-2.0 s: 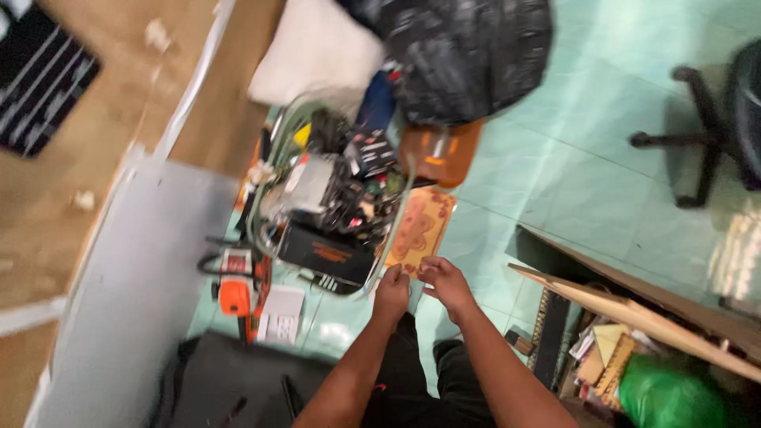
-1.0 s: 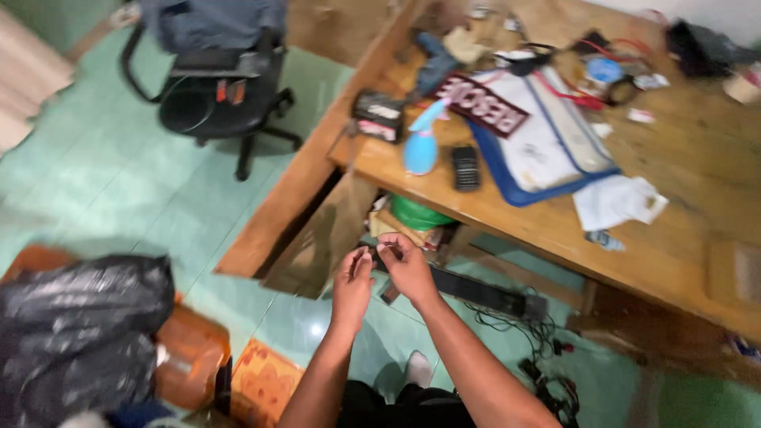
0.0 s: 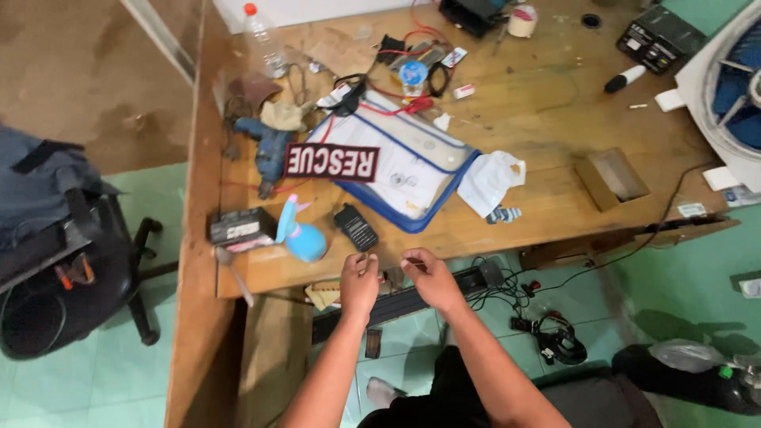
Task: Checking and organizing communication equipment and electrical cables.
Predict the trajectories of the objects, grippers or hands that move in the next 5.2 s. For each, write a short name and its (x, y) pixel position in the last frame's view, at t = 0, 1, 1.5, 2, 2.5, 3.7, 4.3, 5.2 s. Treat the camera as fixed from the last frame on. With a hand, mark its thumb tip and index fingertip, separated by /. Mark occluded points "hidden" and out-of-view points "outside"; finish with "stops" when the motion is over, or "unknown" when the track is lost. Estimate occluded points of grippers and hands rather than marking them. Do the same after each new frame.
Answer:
black walkie-talkie: (356, 227) (376, 237) (378, 197) (363, 219) (360, 244) (350, 240) (347, 252) (345, 252)
left hand: (373, 255)/(369, 254) (394, 230)/(379, 233) (412, 193)/(372, 172) (354, 230)/(348, 198) (332, 239)/(338, 225) (310, 233)/(324, 225) (320, 227)/(318, 238) (317, 227)/(316, 240)
right hand: (404, 264)/(404, 258) (407, 231)/(406, 220) (413, 186)/(388, 175) (384, 233)/(375, 198) (391, 268)/(375, 236) (390, 266)/(371, 234) (384, 293)/(392, 272) (379, 294)/(386, 275)

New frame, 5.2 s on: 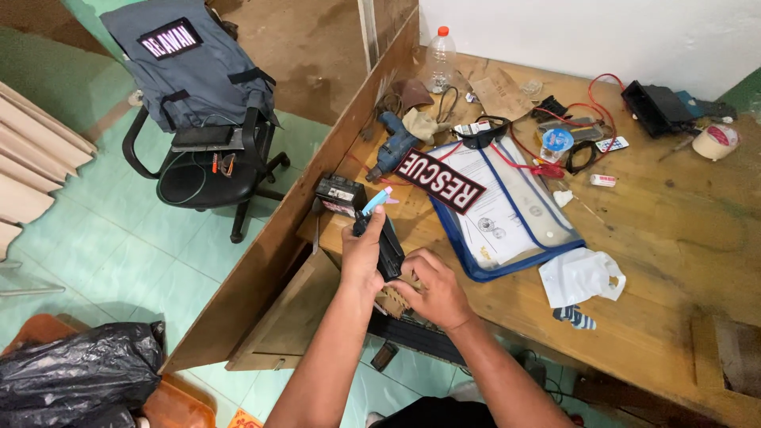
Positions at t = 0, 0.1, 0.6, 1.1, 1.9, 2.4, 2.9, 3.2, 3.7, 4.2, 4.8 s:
black walkie-talkie: (386, 247) (386, 247) (385, 247) (382, 242) (343, 306) (309, 310) (184, 376) outside outside outside outside
left hand: (377, 208)/(370, 220) (378, 206)/(370, 220) (375, 208)/(368, 218) (356, 214)/(367, 219) (355, 291)/(352, 290) (292, 292)/(297, 290) (184, 376)/(172, 367) outside outside outside outside
right hand: (393, 284)/(408, 272) (393, 284)/(406, 270) (393, 286)/(405, 271) (389, 275)/(396, 241) (357, 272)/(352, 276) (302, 286)/(297, 279) (198, 358)/(195, 333) (139, 384)/(107, 425) outside outside outside

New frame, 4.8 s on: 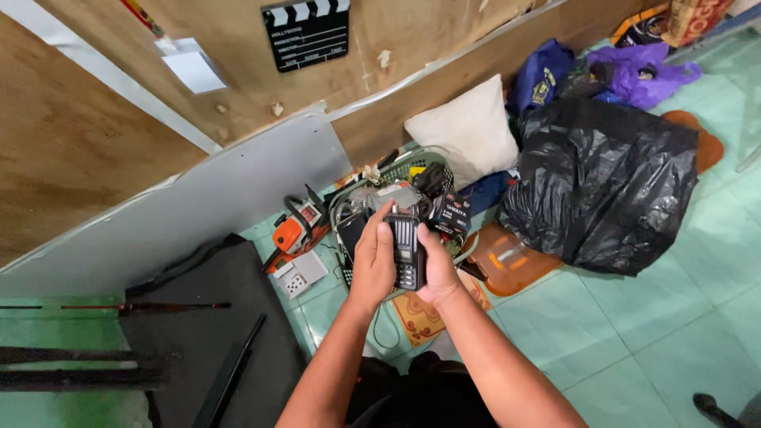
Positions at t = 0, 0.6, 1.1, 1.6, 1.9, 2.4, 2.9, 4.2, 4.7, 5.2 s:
black walkie-talkie: (404, 252) (388, 267) (385, 248) (391, 253) (393, 251) (393, 247) stops
left hand: (383, 224)/(392, 206) (392, 219)/(393, 224) (370, 197)/(384, 198) (386, 198)/(396, 197) (389, 195)/(401, 194) (389, 191)/(402, 192) (391, 193)/(403, 194) (390, 193)/(402, 194) (390, 192)/(401, 193) (372, 207)/(405, 200)
right hand: (422, 227)/(400, 224) (410, 229)/(374, 246) (405, 256)/(383, 215) (408, 265)/(393, 215) (409, 263)/(396, 212) (410, 259)/(400, 208) (412, 261)/(401, 208) (410, 262)/(397, 209) (410, 260)/(397, 208) (420, 251)/(413, 200)

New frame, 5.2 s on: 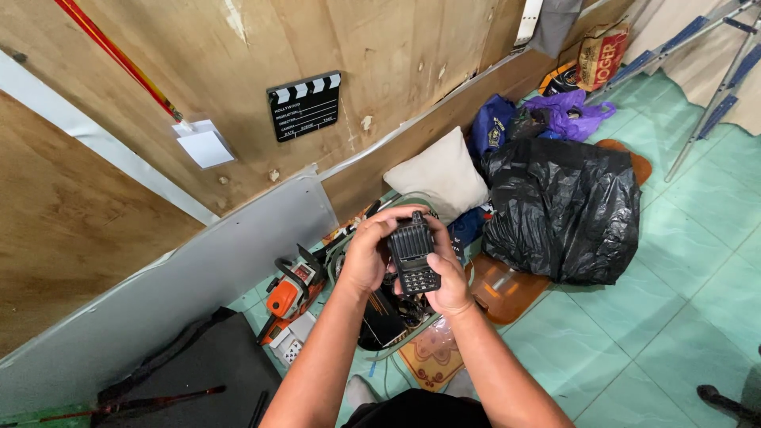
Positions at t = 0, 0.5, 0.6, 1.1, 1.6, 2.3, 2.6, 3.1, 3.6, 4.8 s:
black walkie-talkie: (414, 254) (413, 256) (417, 254) (409, 230) (446, 274) outside outside outside outside outside
left hand: (388, 221)/(416, 214) (417, 252)/(425, 229) (428, 259)/(435, 235) (424, 250)/(414, 201) (439, 238)/(455, 244) outside outside outside outside outside
right hand: (435, 256)/(420, 215) (419, 273)/(423, 222) (416, 278)/(415, 235) (403, 252)/(421, 214) (421, 285)/(462, 277) outside outside outside outside outside

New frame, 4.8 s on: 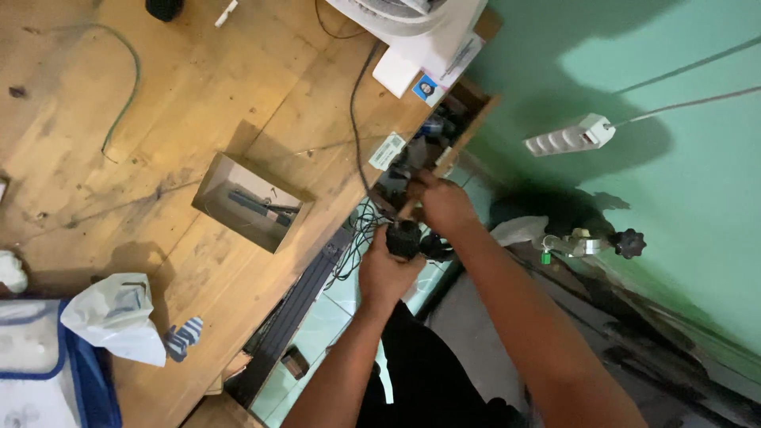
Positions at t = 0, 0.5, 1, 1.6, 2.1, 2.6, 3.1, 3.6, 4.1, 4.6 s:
black walkie-talkie: (403, 239) (403, 239) (395, 249) (397, 249) (418, 241) (425, 247) (431, 252) (432, 253) (429, 251) (425, 251)
wooden desk drawer: (434, 149) (449, 152) (480, 154) stops
silver telescopic antenna: hidden hidden hidden (415, 204) (444, 215) (462, 213) (477, 188) (459, 201) (462, 192) (458, 199)
left hand: (423, 253)/(393, 221) (421, 254)/(395, 229) (413, 265)/(381, 233) (415, 262)/(387, 232) (436, 259)/(410, 223) (443, 263)/(418, 227) (444, 270)/(419, 227) (445, 272)/(424, 229) (440, 269)/(420, 228) (438, 270)/(416, 229)
right hand: (418, 213)/(411, 191) (442, 213)/(437, 200) (399, 187)/(404, 182) (405, 197)/(409, 202) (449, 196)/(444, 204) (469, 196)/(458, 202) (456, 209)/(454, 203) (443, 227)/(441, 217) (441, 222)/(440, 212) (466, 195)/(466, 187)

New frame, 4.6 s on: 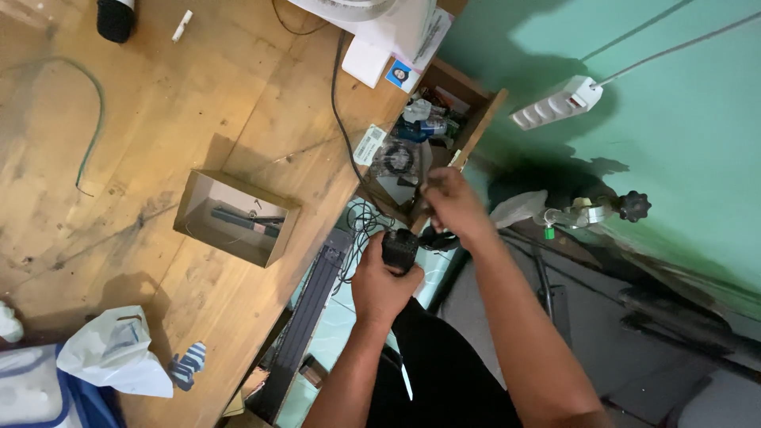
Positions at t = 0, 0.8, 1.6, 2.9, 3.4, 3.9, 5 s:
black walkie-talkie: (400, 251) (400, 250) (404, 247) (415, 227) (410, 220) (405, 227) (361, 266)
wooden desk drawer: (430, 145) (436, 154) (435, 143) (440, 138) (432, 131) (441, 144) (407, 145)
silver telescopic antenna: (422, 194) hidden (412, 179) (412, 179) (412, 179) (412, 179) hidden
left hand: (415, 267)/(386, 231) (417, 266)/(388, 232) (420, 265)/(396, 229) (433, 242)/(406, 212) (428, 232)/(403, 204) (423, 243)/(394, 210) (383, 273)/(346, 250)
right hand: (428, 188)/(427, 180) (424, 205)/(460, 173) (443, 214)/(468, 186) (445, 206)/(472, 178) (436, 196)/(460, 166) (439, 198)/(474, 182) (406, 173)/(391, 162)

